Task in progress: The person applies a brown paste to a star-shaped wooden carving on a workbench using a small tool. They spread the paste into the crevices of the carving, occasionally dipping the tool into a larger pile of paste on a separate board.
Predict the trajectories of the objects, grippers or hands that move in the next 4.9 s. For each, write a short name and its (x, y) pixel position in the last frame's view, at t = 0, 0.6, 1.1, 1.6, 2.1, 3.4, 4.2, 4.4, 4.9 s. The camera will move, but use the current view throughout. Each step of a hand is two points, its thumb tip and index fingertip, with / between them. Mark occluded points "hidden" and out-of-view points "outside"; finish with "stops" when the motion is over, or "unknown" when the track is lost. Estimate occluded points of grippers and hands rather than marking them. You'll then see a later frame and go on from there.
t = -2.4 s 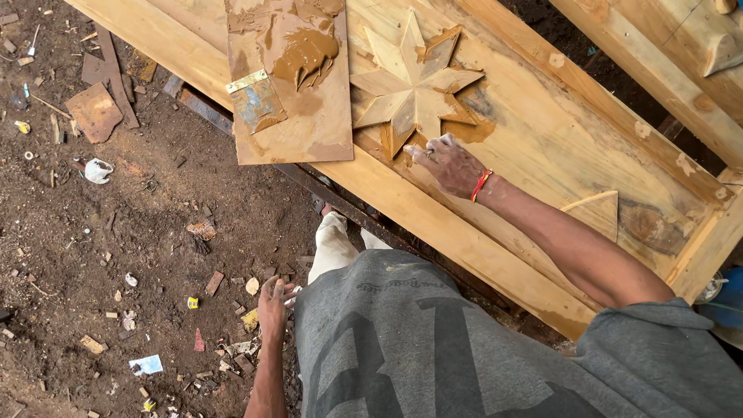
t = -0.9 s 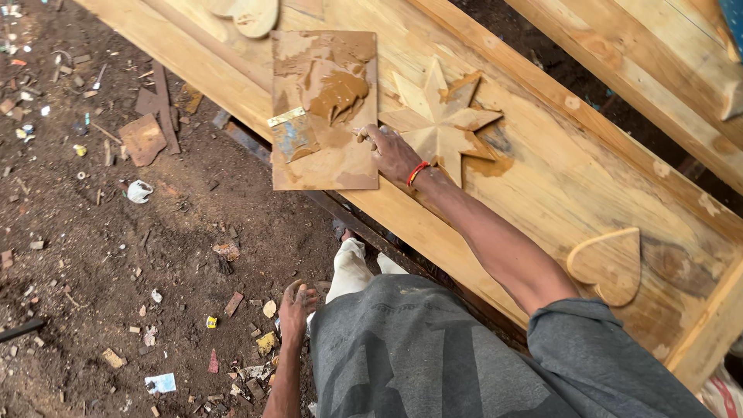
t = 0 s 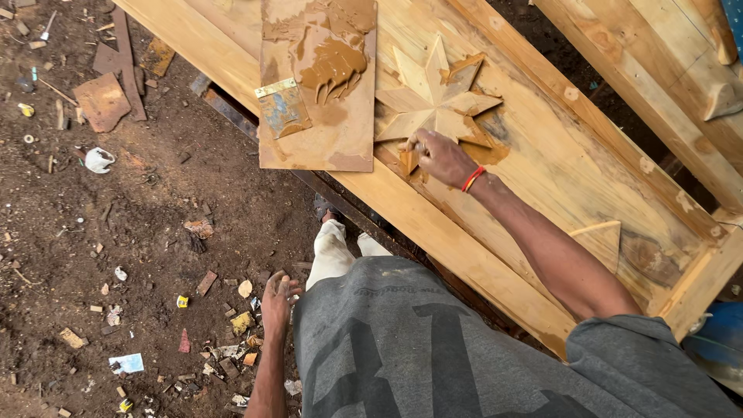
small metal putty tool: (407, 146) (429, 192) (419, 183) (438, 157) (417, 146) (423, 177) (430, 173) (432, 172) (437, 170)
left hand: (285, 279)/(281, 272) (279, 290)/(276, 285) (277, 274)/(273, 267) (274, 276)/(273, 271) (279, 272)/(277, 267) (279, 262)/(276, 257) (287, 224)/(285, 214) (292, 224)/(290, 215) (269, 276)/(266, 273)
right hand: (426, 157)/(414, 148) (454, 209)/(432, 187) (443, 194)/(418, 175) (434, 175)/(423, 164) (427, 169)/(403, 158) (436, 200)/(424, 180) (358, 166)/(368, 151) (341, 180)/(353, 164) (438, 188)/(446, 162)

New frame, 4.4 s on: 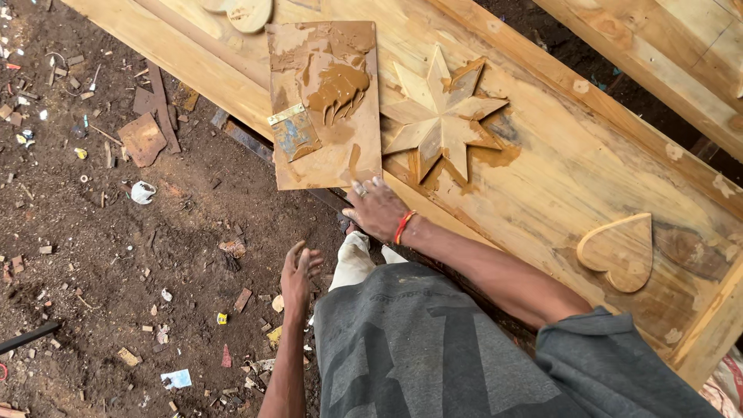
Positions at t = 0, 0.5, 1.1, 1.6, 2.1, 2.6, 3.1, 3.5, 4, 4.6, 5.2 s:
small metal putty tool: (431, 181) (436, 178) (427, 181) (402, 159) (386, 161) (395, 152) (394, 183) (413, 177) (409, 172) (416, 181) (427, 199)
left hand: (303, 253)/(301, 244) (292, 304)/(290, 300) (305, 282)/(301, 277) (302, 290)/(299, 284) (296, 289)/(294, 283) (254, 248)/(257, 244) (230, 225)/(236, 221) (233, 226)/(238, 224) (233, 207)/(239, 205) (237, 206)/(244, 203) (230, 206)/(236, 204)
right hand: (340, 205)/(350, 187) (440, 195)/(444, 168) (434, 177)/(437, 179) (389, 181)/(392, 157) (392, 180)/(395, 164) (401, 161)/(402, 147) (402, 192)/(402, 187) (401, 183)/(407, 180) (406, 182)/(407, 176) (418, 193)/(423, 186) (433, 201)/(431, 194)

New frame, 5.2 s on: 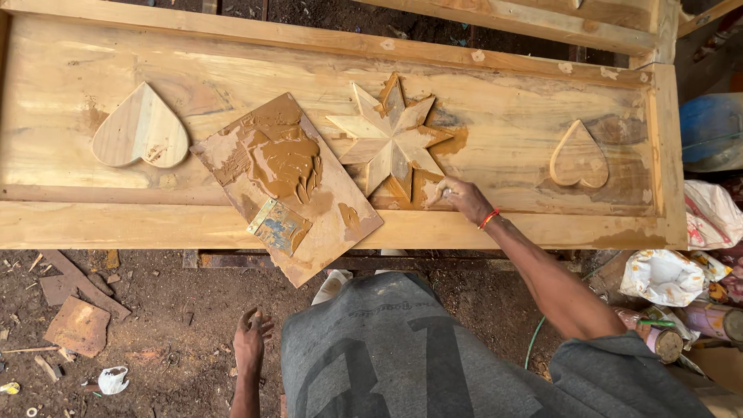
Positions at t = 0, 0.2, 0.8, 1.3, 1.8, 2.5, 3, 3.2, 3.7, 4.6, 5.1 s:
small metal putty tool: (439, 195) (432, 194) (407, 186) (403, 183) (407, 156) (431, 172) (435, 190) (426, 177) (410, 189) (397, 192) (404, 186)
left hand: (257, 313)/(256, 307) (260, 314)/(259, 309) (265, 316)/(265, 310) (264, 321)/(262, 315) (261, 318)/(261, 312) (260, 321)/(261, 316) (263, 309)/(265, 304) (265, 309)/(266, 305) (266, 310)/(267, 305) (266, 291)/(275, 281) (303, 261)/(296, 243)
right hand: (445, 194)/(440, 189) (436, 197)/(433, 189) (400, 210)/(398, 186) (400, 212)/(396, 187) (415, 171)/(411, 156) (440, 178)/(438, 169) (444, 206)/(435, 194) (437, 197)/(432, 184) (414, 203)/(402, 192) (403, 202)/(398, 185) (406, 199)/(401, 180)

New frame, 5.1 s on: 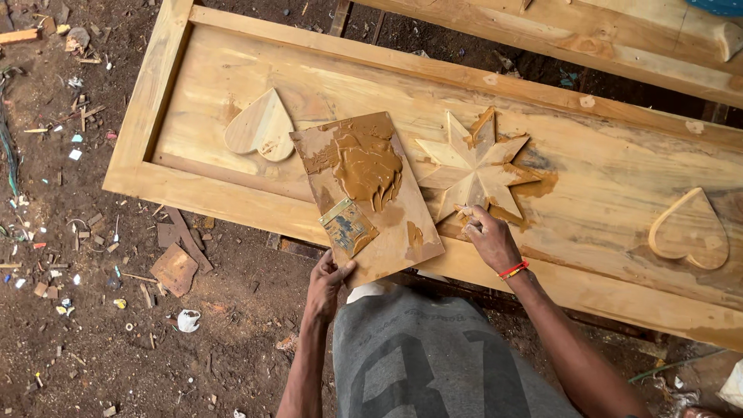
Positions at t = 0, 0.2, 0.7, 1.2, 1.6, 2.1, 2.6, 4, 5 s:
small metal putty tool: (466, 211) (474, 207) (402, 219) (334, 147) (338, 144) (429, 187) (427, 191) (410, 177) (415, 178)
rectangular board with brown paste: (367, 197) (351, 177) (327, 124) stops
left hand: (351, 262)/(350, 244) (324, 247)/(323, 227) (263, 170)/(267, 180) (238, 100)/(236, 94) (231, 98)/(229, 94) (246, 99)/(243, 101) (252, 104)/(249, 106) stops
right hand: (466, 225)/(464, 205) (473, 226)/(473, 207) (399, 225)/(406, 212) (339, 159)/(342, 141) (335, 156)/(342, 146) (415, 197)/(430, 193) (413, 197)/(423, 193) (385, 185)/(408, 174) (391, 186)/(399, 184)

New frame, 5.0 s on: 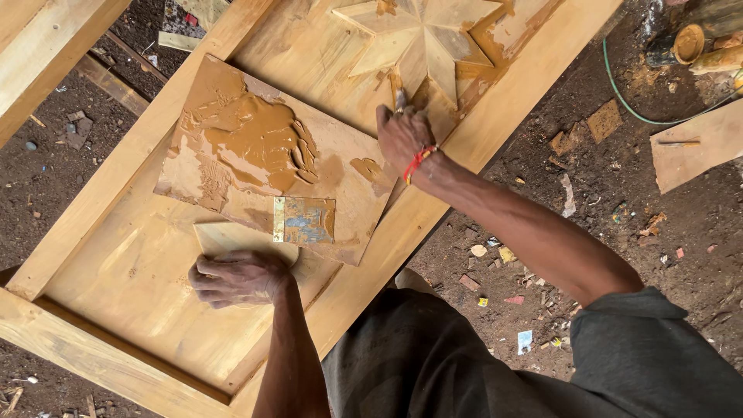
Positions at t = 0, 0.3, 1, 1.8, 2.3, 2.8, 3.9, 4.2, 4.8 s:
small metal putty tool: (399, 96) (411, 87) (434, 126) (435, 111) (412, 127) (419, 126) (421, 133) (418, 130) (413, 89)
left hand: (216, 255)/(208, 258) (218, 257)/(209, 256) (230, 256)/(219, 255) (228, 259)/(217, 259) (227, 259)/(216, 260) (234, 257)/(221, 259) stops
right hand: (392, 130)/(393, 119) (423, 106)/(408, 82) (430, 140)/(430, 124) (442, 135)/(436, 115) (414, 158)/(407, 142) (430, 153)/(420, 119) (445, 159)/(432, 132) (431, 149)/(416, 125) (392, 114)/(393, 108)

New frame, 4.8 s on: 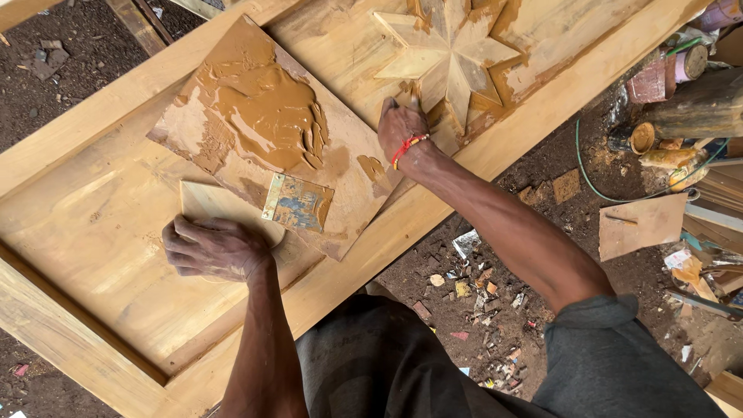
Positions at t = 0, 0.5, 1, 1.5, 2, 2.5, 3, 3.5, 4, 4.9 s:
small metal putty tool: (413, 98) (409, 96) (406, 102) (345, 148) (322, 174) (416, 93) (405, 91) (420, 94) (412, 102) (426, 129)
right hand: (389, 116)/(391, 110) (400, 118)/(400, 98) (394, 120)/(392, 112) (368, 169)/(359, 146) (346, 184)/(332, 172) (407, 124)/(410, 100) (402, 121)/(404, 105) (408, 121)/(410, 113) (402, 124)/(404, 113) (427, 137)/(428, 122)

